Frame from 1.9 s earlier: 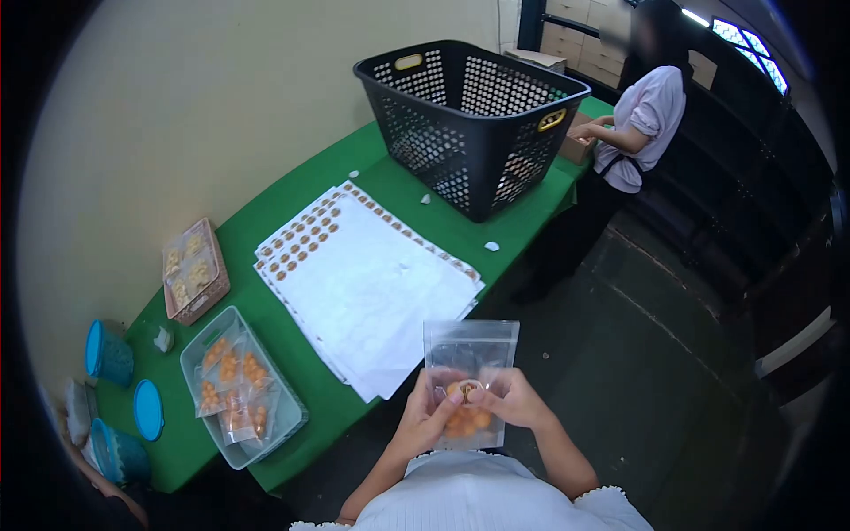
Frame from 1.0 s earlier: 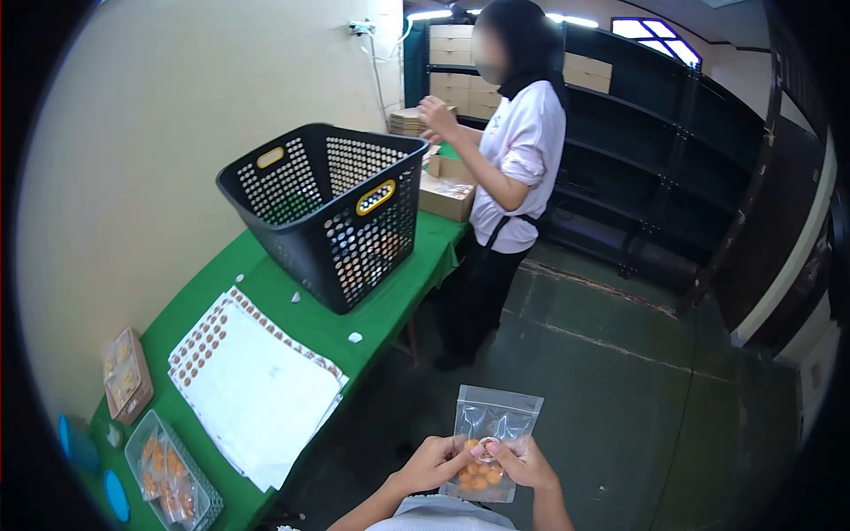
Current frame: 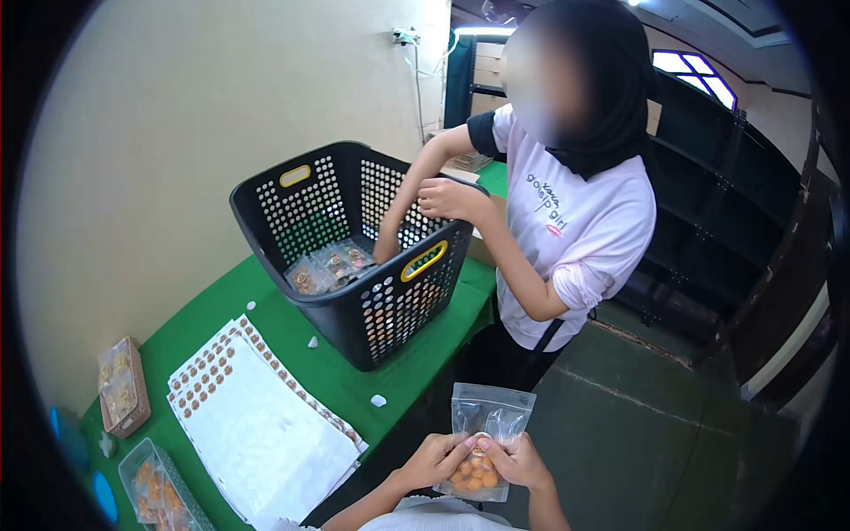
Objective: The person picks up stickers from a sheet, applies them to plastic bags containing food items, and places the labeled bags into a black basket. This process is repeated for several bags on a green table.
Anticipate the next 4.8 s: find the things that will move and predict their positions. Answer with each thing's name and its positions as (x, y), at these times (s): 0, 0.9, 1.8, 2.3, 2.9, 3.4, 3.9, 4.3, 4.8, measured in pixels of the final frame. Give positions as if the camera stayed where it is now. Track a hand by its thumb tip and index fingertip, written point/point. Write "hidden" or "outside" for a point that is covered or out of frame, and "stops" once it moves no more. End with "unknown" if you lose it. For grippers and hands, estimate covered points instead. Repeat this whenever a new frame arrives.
clear zip bag of orange snack balls: (485, 442) (399, 387) (409, 370) (421, 381) (387, 415) (339, 442) (339, 428) (344, 450) (383, 417)
left hand: (472, 443)/(473, 450) (406, 410)/(401, 405) (420, 387)/(420, 390) (431, 384)/(399, 379) (366, 409)/(365, 406) (329, 438)/(328, 436) (333, 431)/(333, 428) (317, 423)/(322, 421) (361, 406)/(359, 417)
right hand: (482, 442)/(477, 447) (399, 391)/(397, 395) (416, 383)/(410, 381) (428, 384)/(429, 380) (386, 409)/(368, 404) (330, 428)/(331, 426) (338, 413)/(331, 410) (342, 411)/(339, 418) (387, 394)/(388, 388)

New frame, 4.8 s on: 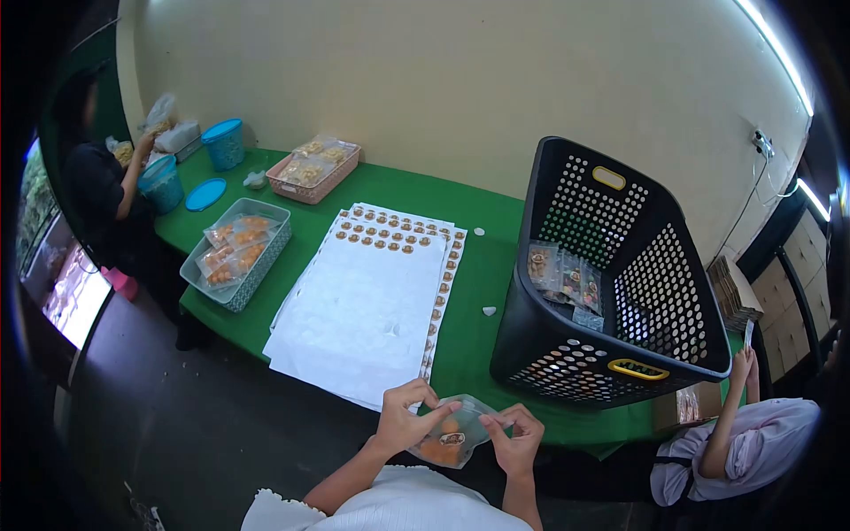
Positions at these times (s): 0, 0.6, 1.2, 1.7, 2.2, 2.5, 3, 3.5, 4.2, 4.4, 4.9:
clear zip bag of orange snack balls: (452, 431) (463, 432) (486, 417) (450, 407) (438, 361) (476, 381) (502, 404) (527, 408) hidden hidden hidden
left hand: (454, 407)/(440, 409) (491, 419)/(468, 403) (479, 432)/(481, 427) (433, 395)/(421, 378) (448, 390)/(451, 351) (476, 394)/(485, 375) (526, 410)/(528, 404) (572, 425)/(571, 417) (457, 462)/(431, 410) (377, 466)/(355, 420) (193, 462)/(186, 438)
right hand: (481, 422)/(488, 420) (505, 443)/(504, 437) (507, 431)/(520, 389) (471, 395)/(453, 399) (461, 408)/(486, 368) (485, 393)/(498, 390) (537, 414)/(535, 421) (574, 462)/(577, 440) (712, 336)/(723, 321) (701, 364)/(712, 344) (342, 429)/(343, 425)

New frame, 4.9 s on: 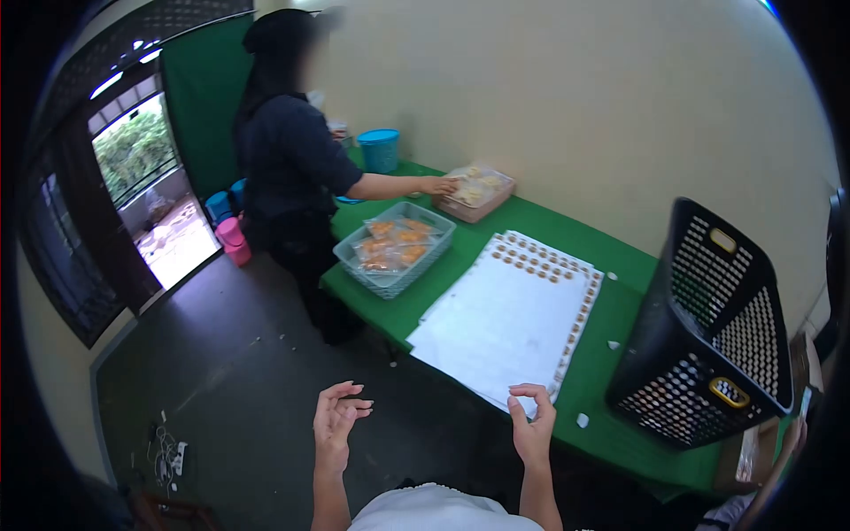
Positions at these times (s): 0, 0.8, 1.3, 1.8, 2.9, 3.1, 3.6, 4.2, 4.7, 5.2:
clear zip bag of orange snack balls: (410, 236) (410, 236) (410, 236) (410, 236) (517, 303) (515, 313) (491, 294) (491, 294) (459, 287) (408, 272)
black perforated basket with yellow handles: (704, 332) (704, 332) (704, 332) (704, 332) (704, 332) (704, 332) (704, 345) (693, 365) stops
left hand: (354, 408)/(350, 385) (317, 340)/(322, 334) (370, 280)/(374, 279) (390, 232)/(382, 230) (483, 298)/(491, 273) (488, 315)/(502, 302) (495, 293)/(498, 281) (483, 274)/(492, 270) (452, 278)/(454, 271) (405, 254)/(403, 250)
right hand: (516, 400)/(519, 396) (450, 333)/(451, 329) (506, 300)/(506, 299) (518, 310)/(519, 309) (527, 287)/(531, 286) (551, 295)/(580, 282) (650, 308)/(664, 319) (519, 297)/(554, 282) (497, 266)/(493, 265) (553, 279)/(560, 278)

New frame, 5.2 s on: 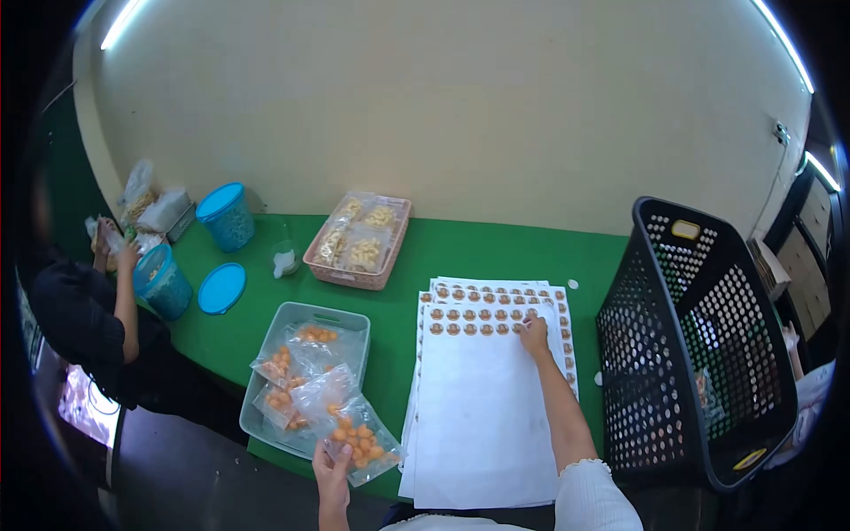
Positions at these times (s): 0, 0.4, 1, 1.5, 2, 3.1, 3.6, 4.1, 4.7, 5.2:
clear zip bag of orange snack balls: (349, 426) (347, 427) (357, 426) (380, 429) (361, 439) (387, 437) (382, 438) (380, 448) (437, 431) (426, 420)
white sticker sheet: (486, 398) (486, 398) (486, 398) (490, 408) (487, 407) (490, 415) (492, 413) (492, 414) (492, 415) (484, 408)
left hand: (347, 447)/(337, 433) (348, 448)/(336, 431) (359, 446)/(345, 430) (381, 453)/(368, 436) (365, 461)/(351, 446) (393, 458)/(379, 442) (390, 459)/(376, 444) (390, 468)/(375, 455) (439, 443)/(429, 438) (431, 433)/(418, 430)
right hand: (517, 328)/(524, 323) (521, 321)/(523, 321) (522, 323)/(523, 325) (523, 337)/(524, 330) (515, 339)/(514, 330) (516, 340)/(513, 330) (517, 338)/(516, 333) (518, 334)/(517, 332) (516, 354)/(517, 341) (518, 339)/(516, 338)

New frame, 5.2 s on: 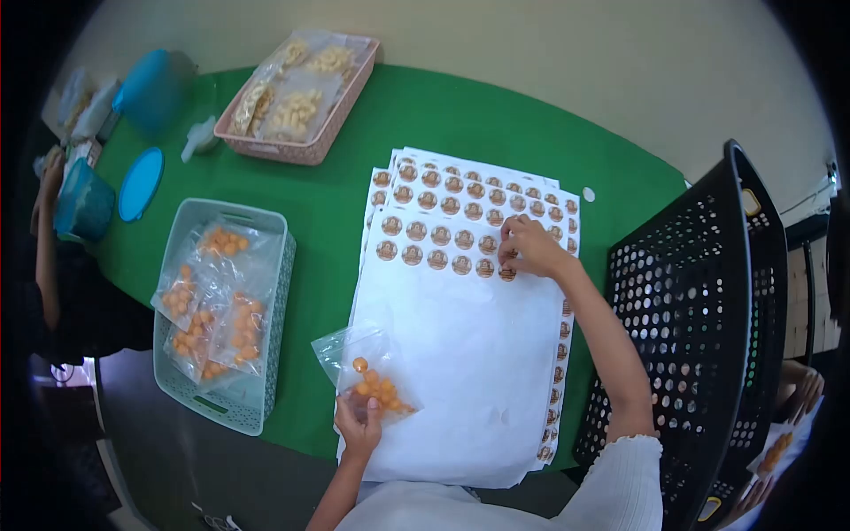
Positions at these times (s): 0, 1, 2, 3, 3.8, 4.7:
clear zip bag of orange snack balls: (368, 377) (367, 377) (375, 350) (439, 209) (445, 208) (449, 209)
round brown logo sticker: (485, 268) (485, 268) (485, 268) (501, 281) (498, 283) (498, 288)
left hand: (374, 399)/(357, 388) (374, 400)/(355, 388) (369, 373)/(361, 345) (418, 216)/(426, 203) (426, 215)/(431, 202) (432, 215)/(434, 201)
right hand: (510, 266)/(508, 264) (505, 265)/(503, 261) (511, 269)/(524, 263) (514, 271)/(517, 269) (512, 284)/(514, 279) (512, 283)/(513, 277)

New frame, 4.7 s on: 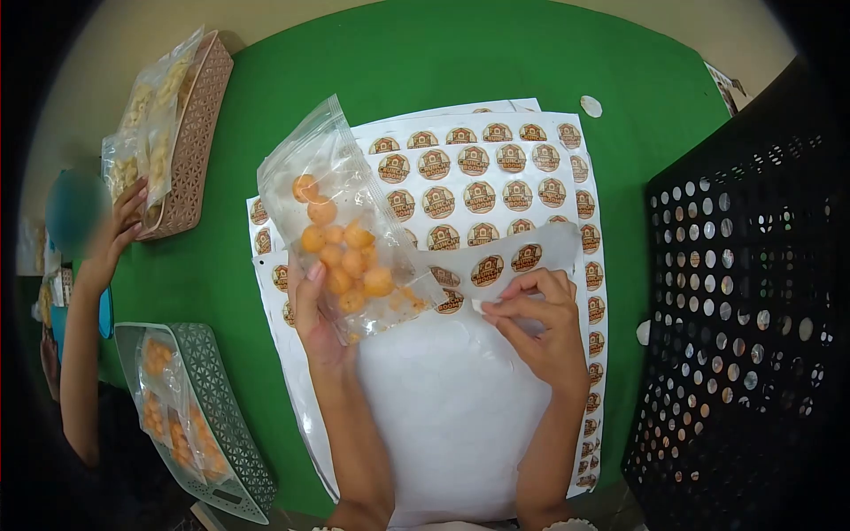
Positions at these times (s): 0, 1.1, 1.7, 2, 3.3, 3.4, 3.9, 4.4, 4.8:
round brown logo sticker: (479, 307) (604, 293) (571, 511) outside hidden hidden outside outside outside
white sticker sheet: (436, 372) (425, 396) stops
left hand: (307, 266)/(318, 227) (332, 250)/(329, 227) unknown
right hand: (491, 316)/(489, 308) (622, 444)/(646, 420) unknown

